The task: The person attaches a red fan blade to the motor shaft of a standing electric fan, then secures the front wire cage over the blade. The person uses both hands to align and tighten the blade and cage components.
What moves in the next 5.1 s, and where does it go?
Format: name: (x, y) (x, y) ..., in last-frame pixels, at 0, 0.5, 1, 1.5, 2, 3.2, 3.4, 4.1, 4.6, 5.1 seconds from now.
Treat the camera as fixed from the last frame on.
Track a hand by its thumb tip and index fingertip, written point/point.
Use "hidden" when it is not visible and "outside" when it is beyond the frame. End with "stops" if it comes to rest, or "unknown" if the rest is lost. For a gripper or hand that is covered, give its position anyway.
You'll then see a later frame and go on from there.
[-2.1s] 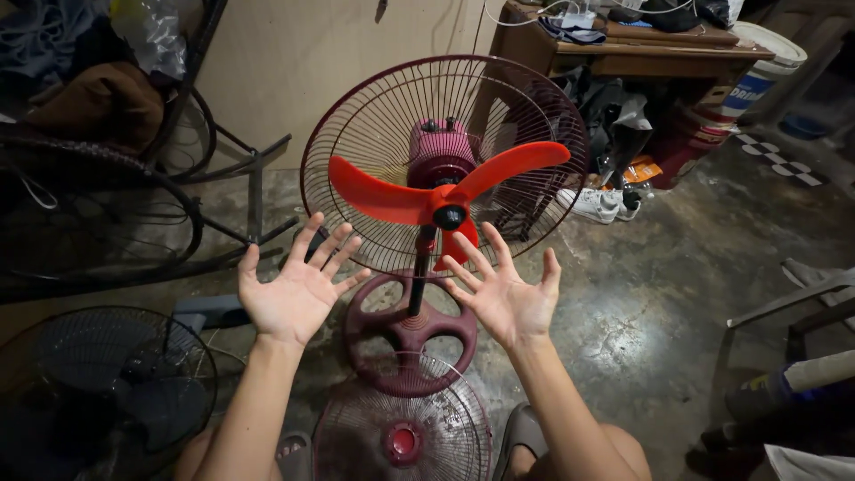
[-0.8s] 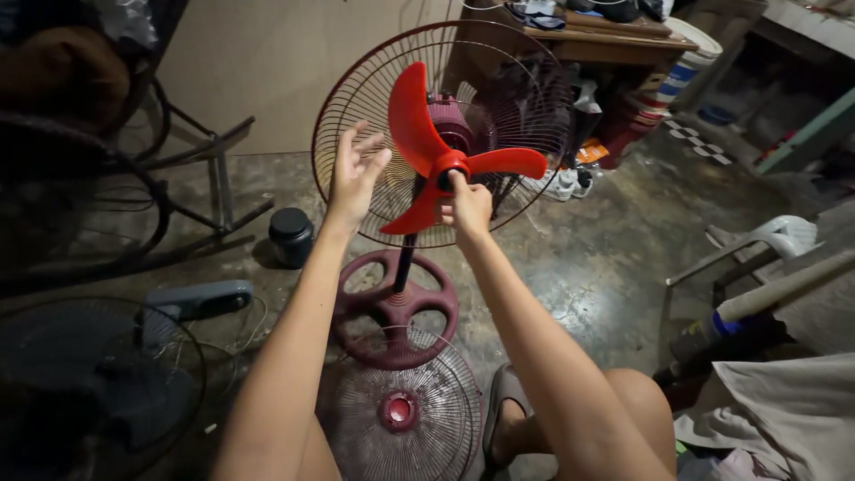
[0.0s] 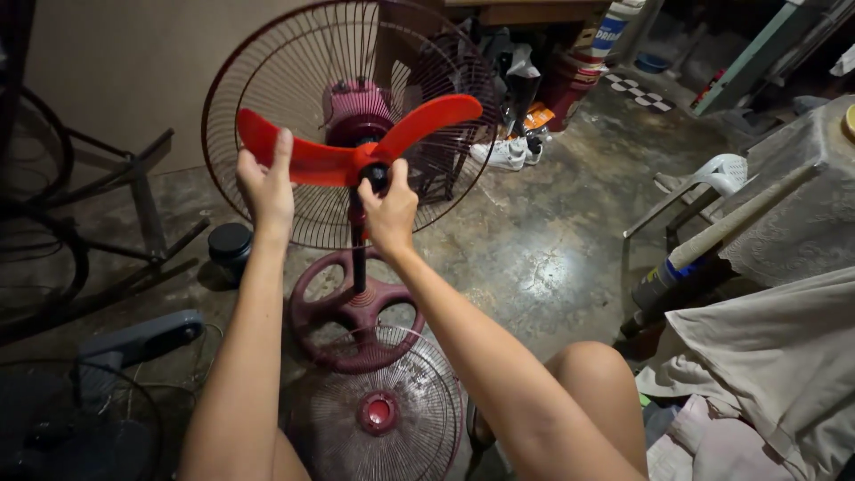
left hand: (282, 136)/(278, 144) (297, 139)/(278, 148) (300, 147)/(285, 161) (298, 150)/(282, 165) (300, 148)/(283, 165) (301, 147)/(285, 160) (304, 147)/(287, 162) (299, 143)/(282, 154) (299, 148)/(287, 159) (280, 151)/(267, 157)
right hand: (364, 176)/(384, 167) (365, 183)/(373, 168) (379, 174)/(393, 184) (373, 170)/(389, 185) (369, 175)/(387, 181) (387, 167)/(376, 195) (379, 171)/(377, 189) (379, 163)/(376, 177) (370, 188)/(390, 172) (363, 194)/(380, 171)

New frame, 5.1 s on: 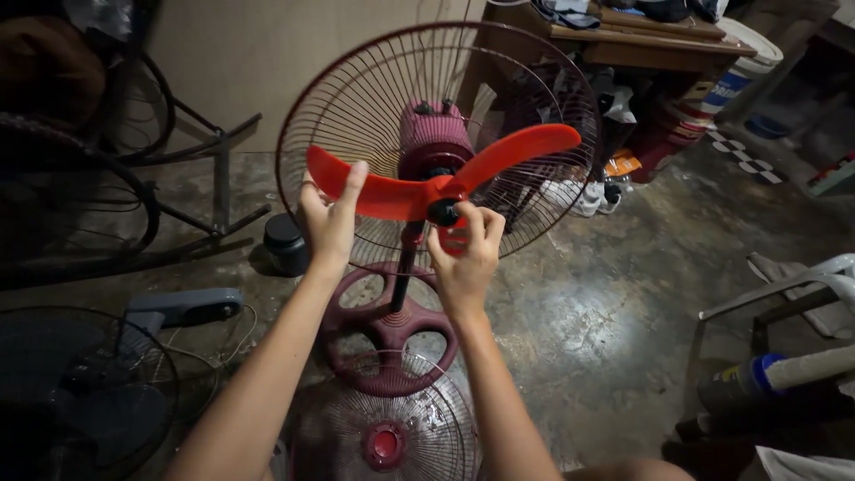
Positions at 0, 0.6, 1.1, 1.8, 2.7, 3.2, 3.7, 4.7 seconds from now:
left hand: (357, 168)/(342, 169) (337, 166)/(337, 165) (308, 170)/(316, 157) (306, 172)/(339, 183) (309, 173)/(343, 186) (309, 169)/(346, 184) stops
right hand: (432, 228)/(455, 208) (443, 231)/(450, 207) (444, 232)/(455, 211) (448, 223)/(473, 206) (447, 228)/(458, 201) stops

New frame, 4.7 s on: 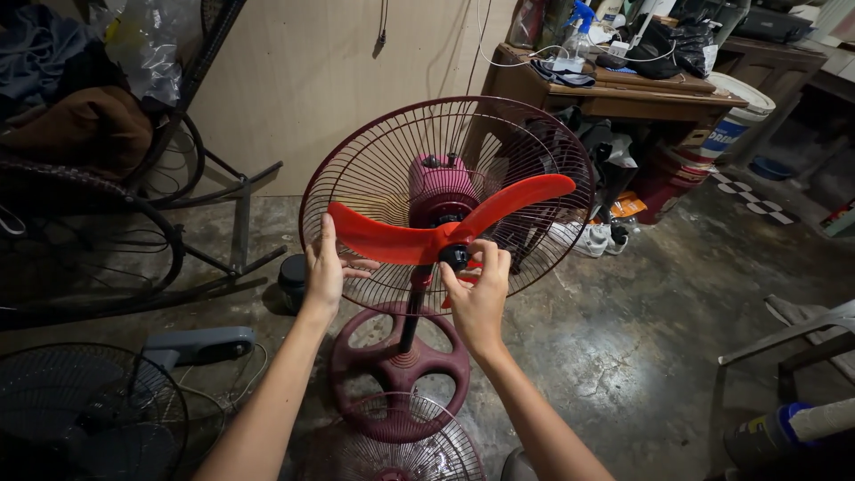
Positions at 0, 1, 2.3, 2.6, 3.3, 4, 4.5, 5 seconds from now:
right hand: (444, 263)/(468, 249) (442, 261)/(455, 280) (450, 257)/(466, 273) (460, 252)/(458, 275) (455, 257)/(470, 264) (446, 260)/(468, 266) (454, 257)/(442, 281) (452, 251)/(467, 257)

